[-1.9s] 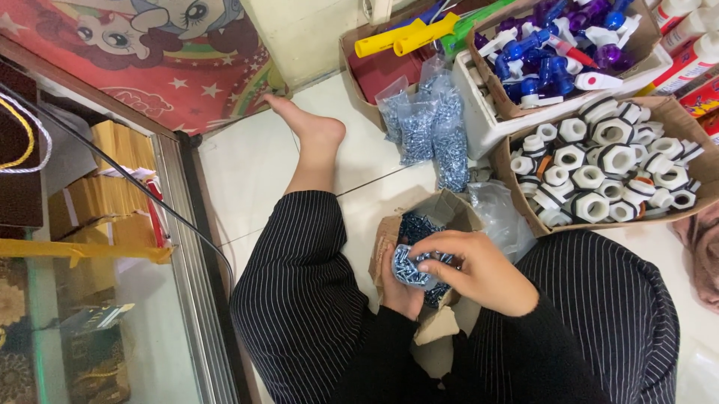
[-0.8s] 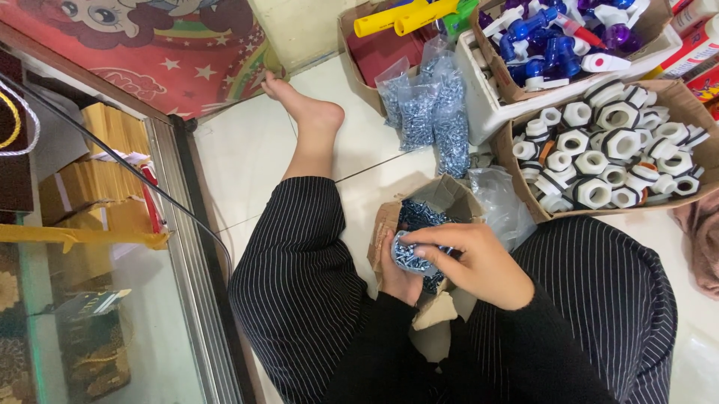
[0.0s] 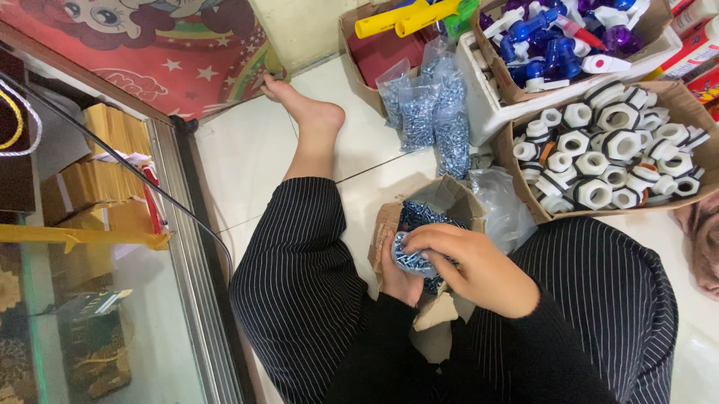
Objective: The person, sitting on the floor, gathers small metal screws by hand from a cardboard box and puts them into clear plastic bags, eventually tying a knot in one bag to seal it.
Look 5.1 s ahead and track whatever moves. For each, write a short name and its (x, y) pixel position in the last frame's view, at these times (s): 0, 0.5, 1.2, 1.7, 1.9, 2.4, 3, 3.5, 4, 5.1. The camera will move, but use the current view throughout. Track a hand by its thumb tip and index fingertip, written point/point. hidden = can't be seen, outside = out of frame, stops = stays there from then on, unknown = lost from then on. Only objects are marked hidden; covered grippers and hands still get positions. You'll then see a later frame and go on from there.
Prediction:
clear plastic bag of screws: (410, 255) (409, 257) (390, 259) (406, 258) (408, 254) (406, 254) stops
left hand: (265, 79)/(260, 92) (267, 82)/(263, 95) (257, 81)/(269, 90) (257, 85)/(283, 88) (260, 84)/(285, 88) (260, 79)/(283, 90) (266, 73)/(279, 86) (274, 76)/(291, 78) (266, 80)/(282, 77) (271, 79)/(264, 90)
right hand: (426, 257)/(406, 252) (436, 215)/(421, 200) (418, 258)/(416, 253) (448, 246)/(437, 244) (433, 253)/(411, 246) (425, 252)/(403, 243) (448, 219)/(423, 207) (418, 256)/(421, 253) (440, 245)/(432, 241) (425, 226)/(424, 211)

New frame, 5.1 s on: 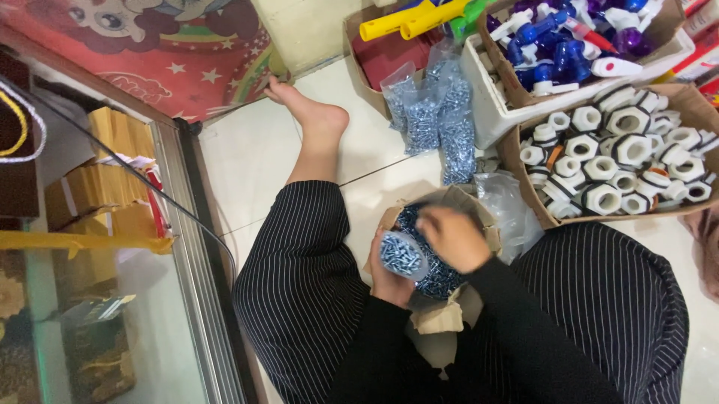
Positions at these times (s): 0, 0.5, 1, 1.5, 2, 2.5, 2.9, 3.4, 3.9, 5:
clear plastic bag of screws: (402, 255) (397, 255) (406, 254) (406, 254) (404, 255) (407, 254) (387, 251) (390, 250) (404, 258) (410, 257)
left hand: (272, 83)/(266, 94) (270, 81)/(263, 92) (264, 86)/(259, 93) (262, 83)/(262, 96) (260, 85)/(274, 93) (261, 89)/(281, 95) (269, 84)/(284, 91) (269, 82)/(286, 87) (262, 87)/(281, 92) (259, 89)/(282, 96)
right hand: (426, 228)/(425, 213) (423, 262)/(425, 265) (443, 239)/(421, 242) (416, 257)/(402, 245) (420, 258)/(396, 245) (423, 252)/(412, 229) (415, 268)/(412, 240) (410, 255)/(416, 257) (456, 243)/(436, 239) (417, 251)/(412, 249)

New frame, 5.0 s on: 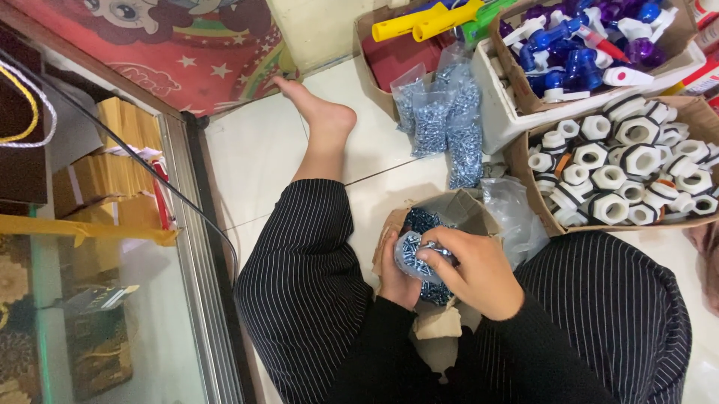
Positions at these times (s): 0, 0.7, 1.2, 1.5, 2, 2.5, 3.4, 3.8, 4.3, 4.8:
clear plastic bag of screws: (415, 256) (411, 254) (417, 256) (385, 251) (389, 250) (404, 256) (392, 249) (407, 252) (414, 257) (411, 259)
left hand: (273, 83)/(294, 91) (273, 79)/(280, 91) (274, 82)/(278, 93) (285, 83)/(283, 92) (287, 78)/(288, 92) (286, 80)/(294, 87) (296, 76)/(292, 82) (281, 78)/(274, 87) (278, 83)/(298, 90) (279, 79)/(295, 88)
right hand: (424, 249)/(418, 247) (434, 263)/(410, 248) (457, 236)/(430, 228) (424, 277)/(421, 236) (412, 261)/(415, 258) (441, 262)/(424, 244) (414, 262)/(411, 254) (449, 240)/(439, 235) (439, 257)/(420, 251) (437, 259)/(414, 255)

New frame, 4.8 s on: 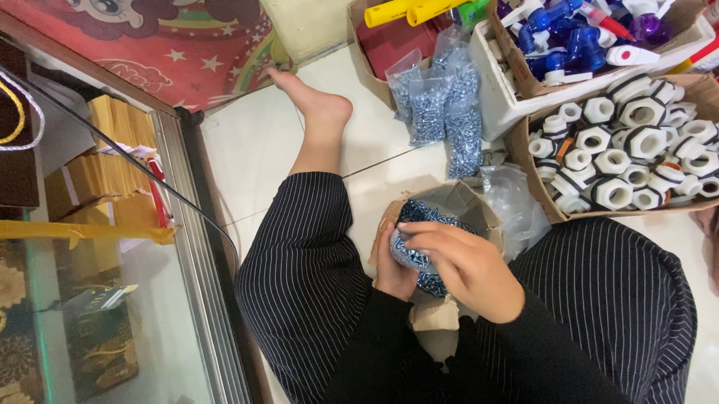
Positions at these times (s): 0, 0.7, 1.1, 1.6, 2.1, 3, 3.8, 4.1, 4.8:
left hand: (267, 70)/(286, 79) (274, 71)/(289, 81) (282, 69)/(298, 81) (276, 72)/(287, 80) (271, 72)/(287, 85) (275, 75)/(290, 84) (278, 77)/(277, 89) (276, 74)/(276, 87) (267, 78)/(287, 83)
right hand: (432, 248)/(408, 245) (438, 231)/(426, 213) (418, 256)/(421, 247) (439, 244)/(432, 240) (430, 241)/(423, 230) (421, 244)/(416, 235) (406, 279)/(417, 238) (420, 256)/(407, 235) (444, 240)/(420, 227)

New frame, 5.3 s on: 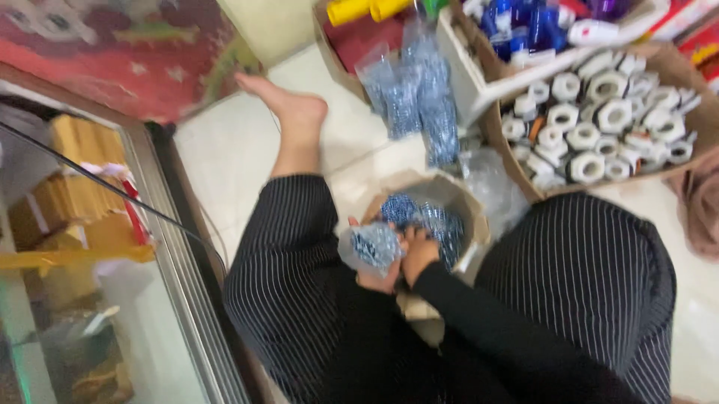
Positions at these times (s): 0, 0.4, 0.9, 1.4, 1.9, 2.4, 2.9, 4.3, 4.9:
clear plastic bag of screws: (371, 247) (371, 248) (389, 246) (388, 250) (388, 261) (415, 286) (421, 285) (398, 158) (397, 151)
clear plastic bag of screws: (440, 135) (440, 135) (440, 135) (440, 135) (438, 138) (435, 153) (435, 138) (440, 115) (440, 115)
left hand: (237, 80)/(251, 86) (221, 78)/(242, 86) (217, 80)/(245, 87) (227, 82)/(258, 86) (226, 70)/(231, 88) (242, 60)/(240, 87) (259, 66)/(246, 92) (249, 62)/(243, 96) (245, 55)/(243, 92)
right hand: (406, 253)/(407, 239) (419, 237)/(417, 234) (411, 246)/(394, 239) (395, 251)/(380, 257) (444, 148)/(443, 137) (444, 124)/(454, 112) (450, 116)/(442, 109) (410, 134)/(393, 125) (403, 147)/(394, 133)

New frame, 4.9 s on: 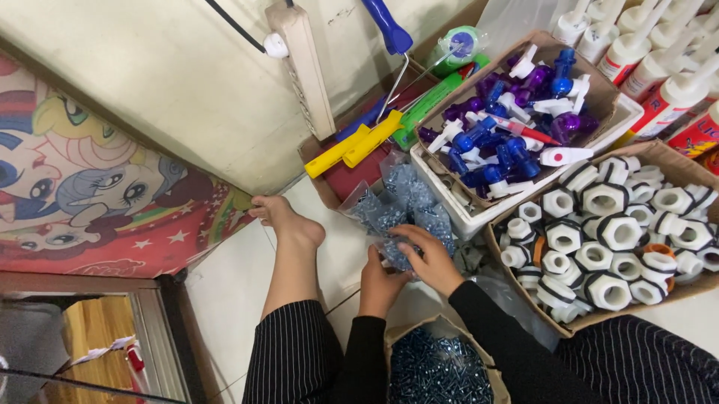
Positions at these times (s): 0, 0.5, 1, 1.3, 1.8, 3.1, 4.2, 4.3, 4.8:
clear plastic bag of screws: (397, 249) (391, 230) (393, 272) stops
empty clear plastic bag: hidden (458, 255) (423, 250) (422, 267) (410, 312) (416, 383) outside outside outside
left hand: (254, 190)/(257, 214) (256, 183)/(259, 203) (301, 238)/(281, 213) (286, 189)/(282, 203) (342, 307)/(335, 297) (406, 375)/(402, 357) (422, 390)/(415, 366) (422, 392)/(417, 367) (431, 397)/(425, 373)
right hand: (403, 242)/(393, 230) (460, 245)/(457, 232) (432, 263)/(431, 256) (422, 262)/(431, 263) (433, 297)/(437, 294) (420, 321)/(423, 322) (438, 391)/(417, 389) (436, 389)/(416, 389) (436, 389)/(416, 379)

